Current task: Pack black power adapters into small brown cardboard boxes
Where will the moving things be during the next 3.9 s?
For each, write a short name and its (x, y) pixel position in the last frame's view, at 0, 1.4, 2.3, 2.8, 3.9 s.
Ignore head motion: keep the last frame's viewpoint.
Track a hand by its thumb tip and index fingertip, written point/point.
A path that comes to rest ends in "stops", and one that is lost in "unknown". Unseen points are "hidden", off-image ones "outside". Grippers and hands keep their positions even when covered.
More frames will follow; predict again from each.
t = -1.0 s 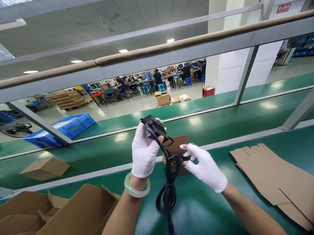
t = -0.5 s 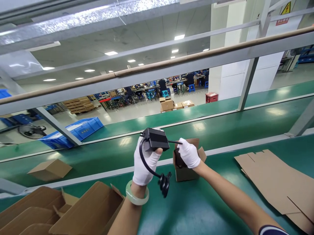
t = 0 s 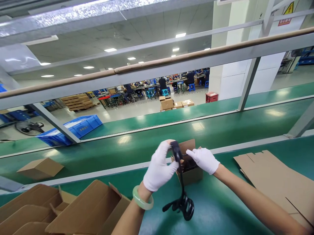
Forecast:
black power adapter with cable: (177, 153) (186, 160) (188, 157) (189, 158) (178, 166)
small brown cardboard box: (188, 164) (190, 166) (186, 160) (183, 158) (178, 166)
left hand: (180, 158)/(176, 142) (186, 165)/(184, 154) (189, 163)/(186, 159) (188, 163)/(187, 157) (166, 157)/(168, 153)
right hand: (194, 154)/(187, 152) (187, 164)/(187, 164) unknown

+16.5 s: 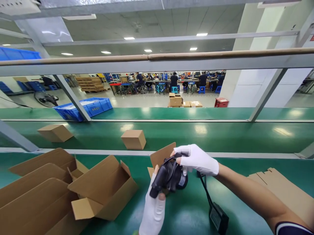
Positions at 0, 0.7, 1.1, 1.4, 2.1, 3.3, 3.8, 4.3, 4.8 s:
small brown cardboard box: (163, 163) (163, 163) (163, 163) (163, 163) (163, 163) (163, 163) (163, 163) (163, 163) (157, 167)
black power adapter with cable: (218, 217) (202, 213) (205, 218) (207, 218) (155, 194) (173, 175) (156, 157) (156, 161) (164, 163)
left hand: (166, 189)/(162, 169) (172, 195)/(171, 181) (166, 197)/(168, 183) (210, 232)/(200, 204) (154, 199)/(156, 179) (176, 174)/(177, 157) (167, 157)/(159, 142) (167, 165)/(153, 148) (165, 170)/(159, 157)
right hand: (174, 160)/(170, 159) (162, 169)/(164, 165) (160, 174)/(163, 172) (197, 158)/(194, 158) (210, 156)/(201, 148) (174, 149)/(170, 150) (182, 163)/(183, 154) (164, 161)/(165, 161) (177, 157)/(171, 157)

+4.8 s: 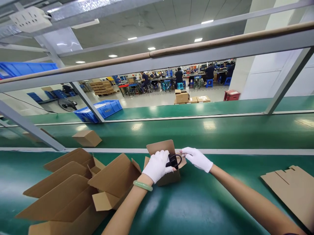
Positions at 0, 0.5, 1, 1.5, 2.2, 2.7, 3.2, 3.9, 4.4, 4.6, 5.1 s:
small brown cardboard box: (165, 165) (164, 162) (159, 159) (159, 159) (168, 159) (171, 163) (174, 170) (173, 171) (174, 171) (176, 170) (176, 169)
black power adapter with cable: (173, 161) (172, 160) (161, 153) (163, 157) (179, 165) (171, 164) hidden hidden hidden hidden hidden
left hand: (174, 167)/(168, 154) (169, 165)/(169, 154) (162, 156)/(158, 147) (163, 160)/(162, 148) (185, 170)/(177, 154) (152, 159)/(152, 154) (159, 164)/(162, 168) (170, 177)/(169, 163) (172, 182)/(169, 162) (172, 177)/(170, 163) (172, 177)/(171, 163)
right hand: (185, 155)/(179, 155) (184, 156)/(181, 151) (167, 162)/(168, 160) (171, 160)/(168, 155) (173, 149)/(172, 146) (175, 154)/(174, 149) (181, 157)/(180, 160) (181, 176)/(177, 164) (182, 180)/(177, 162) (181, 176)/(177, 162) (181, 176)/(177, 162)

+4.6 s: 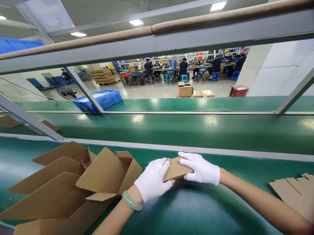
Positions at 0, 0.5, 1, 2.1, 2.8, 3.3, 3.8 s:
right hand: (183, 180)/(179, 163) (183, 180)/(178, 163) (183, 182)/(177, 164) (186, 189)/(176, 163) (171, 154)/(170, 132) (194, 155)/(192, 159) (192, 173)/(188, 159)

